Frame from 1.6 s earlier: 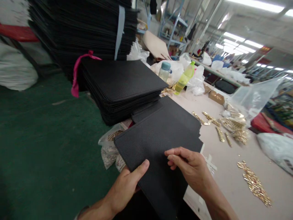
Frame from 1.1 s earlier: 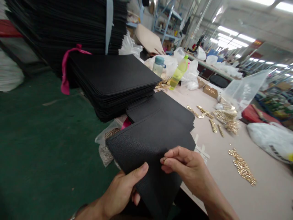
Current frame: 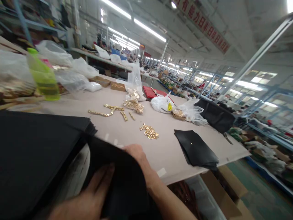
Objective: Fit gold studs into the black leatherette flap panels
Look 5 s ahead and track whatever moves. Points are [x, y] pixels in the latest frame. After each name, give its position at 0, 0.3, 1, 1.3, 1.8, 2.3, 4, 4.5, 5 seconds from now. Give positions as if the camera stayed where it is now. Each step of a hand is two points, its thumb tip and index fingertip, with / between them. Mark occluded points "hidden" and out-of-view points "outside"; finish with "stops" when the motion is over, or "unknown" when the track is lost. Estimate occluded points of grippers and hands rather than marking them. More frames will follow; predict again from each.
black leatherette flap panel: [117, 177] [117, 172] [125, 171] [128, 171] [128, 167] [129, 167] [163, 181] [198, 143] [192, 148]
small gold stud backing: hidden hidden hidden hidden [124, 173] [123, 174] [180, 173] [204, 135] hidden
right hand: [113, 163]/[116, 153] [139, 157]/[137, 156] [158, 139]/[158, 140] [158, 139]/[158, 140] [127, 171]/[125, 175] [125, 171]/[124, 175] [196, 188]/[188, 180] [214, 137]/[214, 137] unknown

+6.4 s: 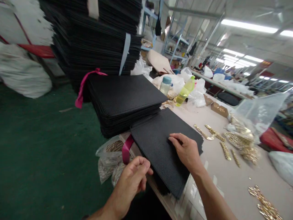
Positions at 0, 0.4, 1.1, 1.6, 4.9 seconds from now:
black leatherette flap panel: [166, 147] [164, 166] outside outside hidden
left hand: [149, 160]/[149, 171] [155, 172]/[155, 189] outside outside unknown
right hand: [171, 138]/[169, 137] [172, 169]/[171, 170] outside outside outside

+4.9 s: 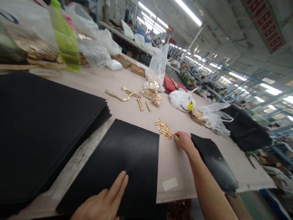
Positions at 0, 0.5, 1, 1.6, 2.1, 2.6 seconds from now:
black leatherette flap panel: hidden [121, 168] [124, 167] [120, 166] [119, 161] [119, 162]
small gold stud backing: hidden hidden [157, 150] [126, 175] [125, 176] [126, 179]
right hand: [175, 135]/[174, 136] [172, 136]/[175, 136] [156, 148]/[157, 148] [125, 178]/[128, 177] [127, 176]/[126, 181] [127, 175]/[130, 176]

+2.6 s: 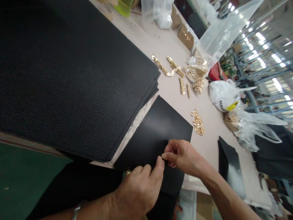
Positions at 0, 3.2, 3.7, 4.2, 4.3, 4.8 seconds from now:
black leatherette flap panel: [71, 76] [71, 76] [71, 76] [71, 76] [71, 76] [110, 125]

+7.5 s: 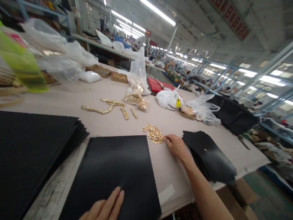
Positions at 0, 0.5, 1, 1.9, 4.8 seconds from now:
black leatherette flap panel: [112, 187] [112, 182] [94, 193] [75, 193] [221, 156]
small gold stud backing: hidden hidden [107, 199] [95, 204] hidden
right hand: [168, 139]/[164, 138] [167, 138]/[168, 139] [125, 190]/[124, 194] [123, 191]/[123, 194] [194, 150]/[190, 146]

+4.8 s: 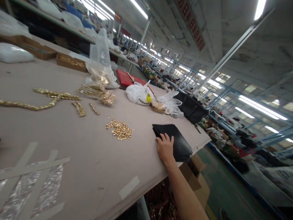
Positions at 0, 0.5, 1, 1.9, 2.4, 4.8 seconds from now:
black leatherette flap panel: [174, 142] [170, 140] [172, 144] [176, 152] stops

